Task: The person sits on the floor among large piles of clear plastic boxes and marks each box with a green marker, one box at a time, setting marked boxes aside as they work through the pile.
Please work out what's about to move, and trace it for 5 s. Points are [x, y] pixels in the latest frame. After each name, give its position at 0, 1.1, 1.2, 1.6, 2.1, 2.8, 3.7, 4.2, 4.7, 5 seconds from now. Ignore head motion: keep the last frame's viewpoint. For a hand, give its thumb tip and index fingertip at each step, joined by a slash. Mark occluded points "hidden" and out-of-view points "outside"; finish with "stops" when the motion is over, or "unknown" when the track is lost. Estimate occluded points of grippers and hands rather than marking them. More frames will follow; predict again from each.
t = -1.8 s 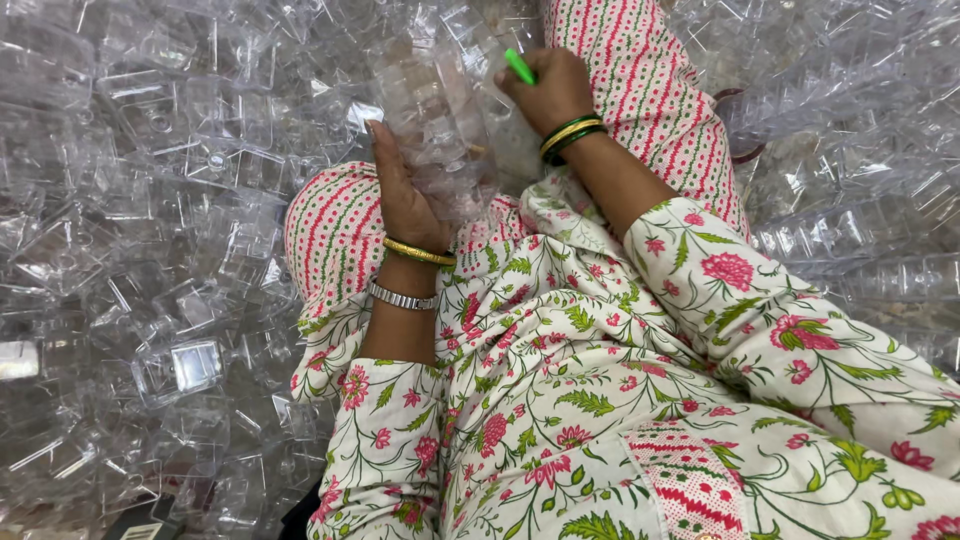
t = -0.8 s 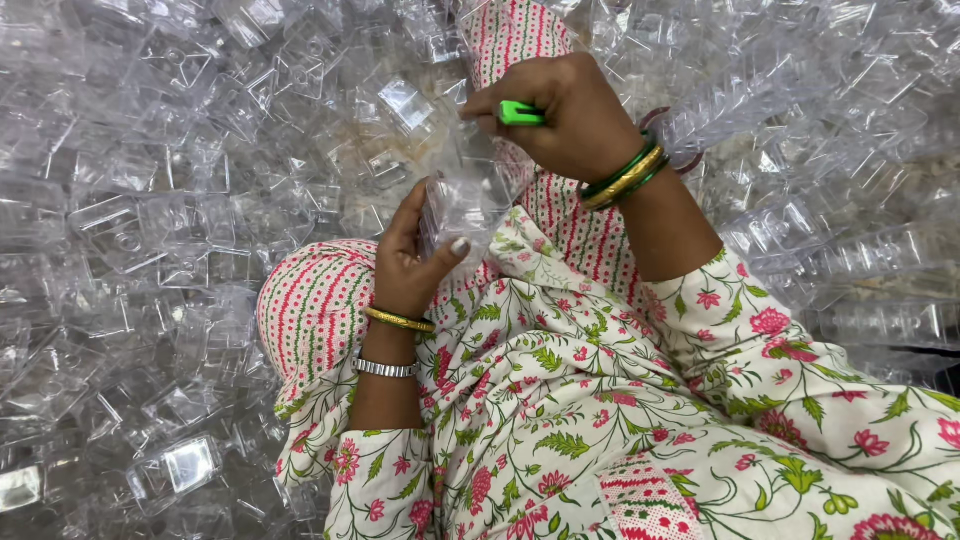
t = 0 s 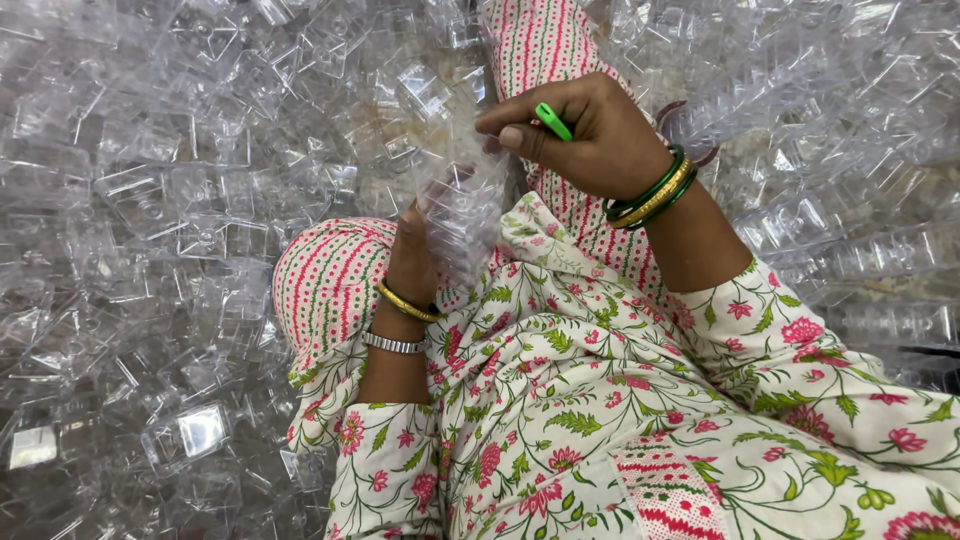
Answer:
green marker-like cutter: [554, 121] [506, 167] [510, 121] [495, 143] [494, 169] [561, 246] [872, 394] [795, 351] [796, 355] [838, 400]
stack of clear plastic boxes: [462, 202] [437, 187] [448, 182] [456, 185] [457, 187] [509, 212] [867, 354] [794, 320] stops
left hand: [406, 213]/[464, 170] [436, 199]/[420, 176] [452, 203]/[425, 178] [484, 212]/[429, 180] [468, 209]/[437, 183] [481, 254]/[466, 188] [431, 197]/[428, 187] [435, 202]/[429, 192] [448, 204]/[438, 191] [454, 206]/[445, 192]
right hand: [506, 137]/[488, 127] [503, 149]/[516, 163] [510, 122]/[509, 127] [475, 148]/[485, 140] [480, 185]/[489, 173] [522, 287]/[510, 212] [800, 375]/[843, 345] [746, 341]/[786, 320] [751, 342]/[793, 322] [797, 376]/[795, 371]

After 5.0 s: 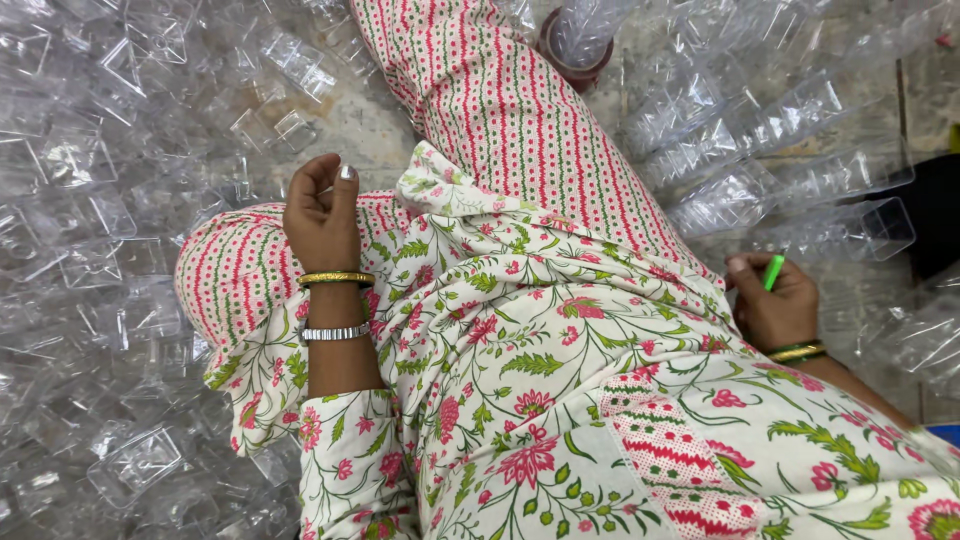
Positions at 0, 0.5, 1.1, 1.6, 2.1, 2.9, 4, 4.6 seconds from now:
green marker-like cutter: [773, 272] [447, 87] [396, 85] [402, 76] [351, 81] [329, 90] [368, 138] [386, 41]
stack of clear plastic boxes: hidden hidden hidden [276, 81] [299, 125] [283, 146] [258, 143] [288, 130]
left hand: [347, 172]/[336, 159] [357, 181]/[341, 166] [169, 152]/[31, 146] [294, 125]/[232, 65] [263, 148]/[263, 109] [216, 153]/[285, 152] [189, 162]/[238, 134] [279, 131]/[283, 133]
right hand: [732, 259]/[732, 255] [415, 23]/[389, 38] [354, 43]/[346, 40] [358, 39]/[346, 40] [309, 104]/[293, 77] [313, 76]/[312, 105] [394, 172]/[386, 143] [351, 58]/[350, 66]

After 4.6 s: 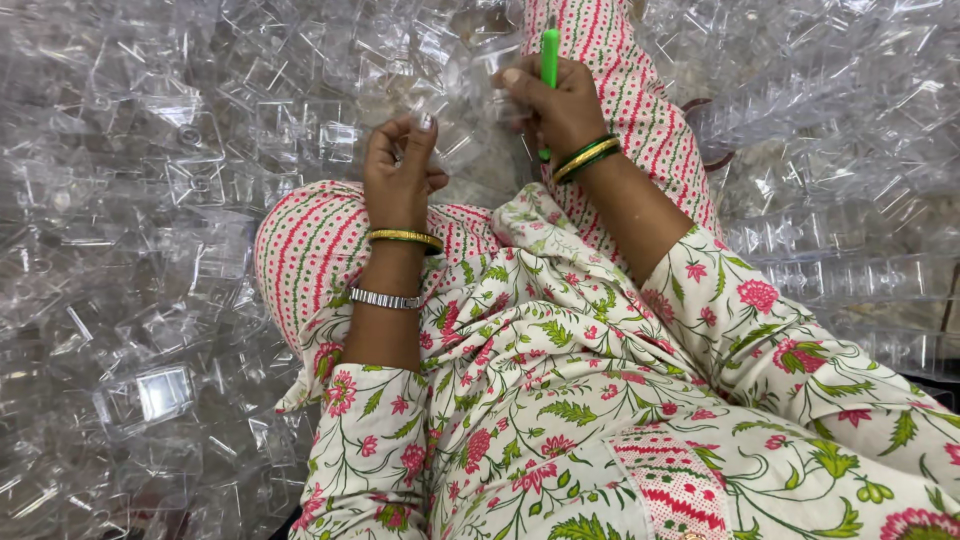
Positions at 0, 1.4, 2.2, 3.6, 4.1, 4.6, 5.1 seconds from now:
green marker-like cutter: [549, 75] [502, 117] [477, 139] [522, 92] [567, 64] [591, 63] [523, 115]
stack of clear plastic boxes: [420, 120] [439, 150] [419, 141] [386, 130] [431, 121] [455, 143] [467, 192]
left hand: [416, 119]/[411, 120] [403, 140]/[404, 125] [394, 127]/[371, 118] [402, 123]/[351, 106] [447, 145]/[405, 119] [450, 151]/[429, 94] [440, 152]/[481, 160]
right hand: [510, 78]/[503, 83] [482, 116]/[496, 118] [481, 128]/[493, 151] [477, 107]/[475, 89] [517, 85]/[515, 71] [543, 77]/[511, 72] [508, 112]/[512, 112]

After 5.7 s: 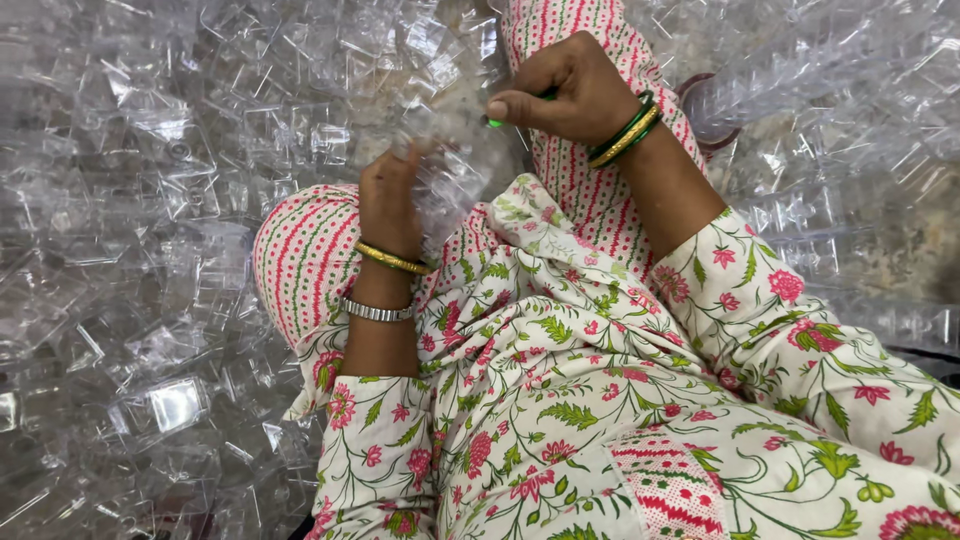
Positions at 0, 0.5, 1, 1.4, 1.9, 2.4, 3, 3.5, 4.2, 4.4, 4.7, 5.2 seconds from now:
green marker-like cutter: [513, 111] [500, 84] [486, 91] [496, 59] [485, 94] [477, 111] [490, 59] [441, 118] [463, 61] [519, 13] [518, 41] [501, 20]
stack of clear plastic boxes: [446, 187] [437, 138] [431, 138] [429, 129] [443, 135] [445, 148] [378, 141] [386, 134] [412, 138] [428, 148] [460, 159] [476, 141]
left hand: [406, 151]/[435, 146] [401, 139]/[400, 114] [431, 151]/[386, 109] [462, 152]/[388, 107] [486, 157]/[409, 108] [466, 153]/[413, 118] [333, 145]/[334, 115] [333, 153]/[334, 115] [348, 131]/[388, 106] [373, 121]/[427, 114] [431, 136]/[437, 119] [464, 158]/[450, 106]
right hand: [498, 113]/[531, 120] [504, 69]/[507, 103] [486, 95]/[496, 110] [509, 61]/[503, 76] [472, 91]/[477, 88] [466, 117]/[472, 111] [462, 79]/[457, 67] [434, 110]/[417, 98] [445, 69]/[449, 58] [475, 26]/[475, 26] [494, 70]/[488, 63] [467, 40]/[470, 35]

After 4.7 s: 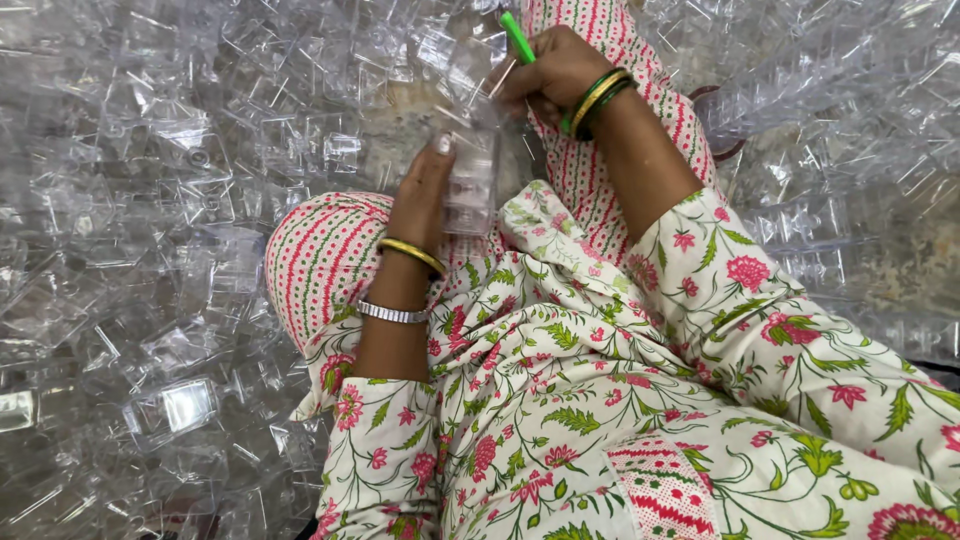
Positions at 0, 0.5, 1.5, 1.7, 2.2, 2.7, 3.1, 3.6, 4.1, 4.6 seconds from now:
green marker-like cutter: [526, 54] [510, 34] [478, 43] [475, 82] [469, 97] [478, 73] [502, 80] [477, 90] [472, 104] [473, 119]
stack of clear plastic boxes: [468, 168] [484, 151] [460, 117] [450, 133] [447, 138] [446, 137] [435, 142] [404, 144] [407, 131] [427, 142]
left hand: [440, 145]/[446, 129] [472, 167]/[460, 117] [462, 151]/[434, 132] [463, 149]/[424, 131] [460, 151]/[430, 143] [434, 146]/[419, 129] [425, 144]/[402, 130] [373, 139]/[375, 123] [376, 149]/[376, 127] [402, 149]/[405, 137]
right hand: [502, 82]/[497, 75] [477, 53]/[480, 48] [485, 46]/[473, 41] [456, 90]/[450, 68] [453, 110]/[446, 87] [480, 78]/[480, 67] [492, 95]/[490, 77] [473, 107]/[474, 68] [478, 119]/[477, 89] [454, 135]/[470, 80]

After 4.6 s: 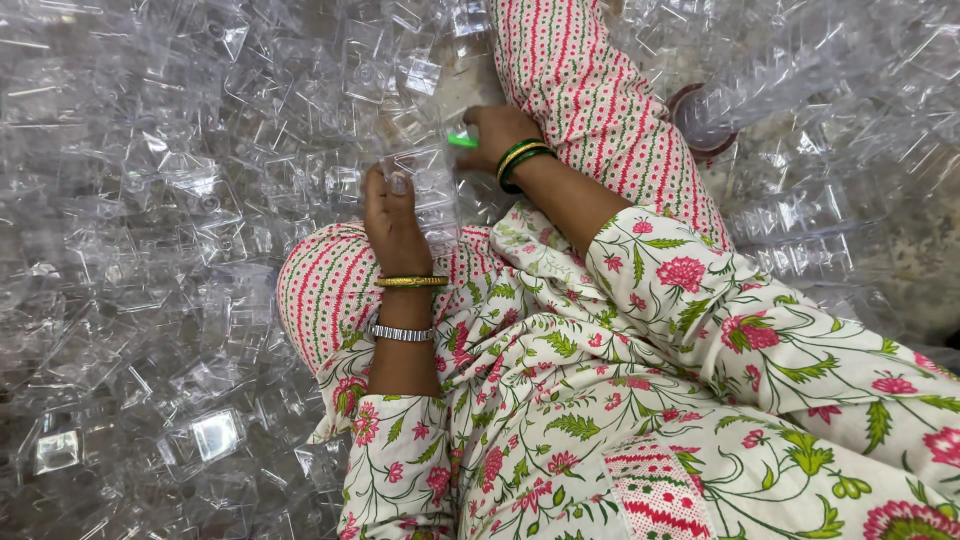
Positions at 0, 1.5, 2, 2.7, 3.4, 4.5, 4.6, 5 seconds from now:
green marker-like cutter: [463, 141] [513, 57] [504, 65] [489, 113] [536, 71] [690, 143] [708, 148] [744, 154]
stack of clear plastic boxes: [420, 168] [466, 158] [449, 154] [460, 195] [450, 193] [484, 226] [487, 231] [350, 207]
clear plastic box: hidden hidden hidden hidden [457, 92] [573, 133] [591, 130] [631, 125]
left hand: [397, 177]/[400, 165] [478, 194]/[426, 148] [431, 180]/[436, 170] [404, 179]/[457, 165] [355, 185]/[443, 160] [401, 244]/[472, 188] [410, 253]/[474, 192] [285, 218]/[362, 166]
right hand: [447, 158]/[458, 104] [468, 77]/[477, 93] [467, 61]/[464, 98] [494, 105]/[507, 118] [483, 94]/[509, 88] [621, 168]/[631, 111] [648, 151]/[663, 112] [702, 133]/[714, 128]

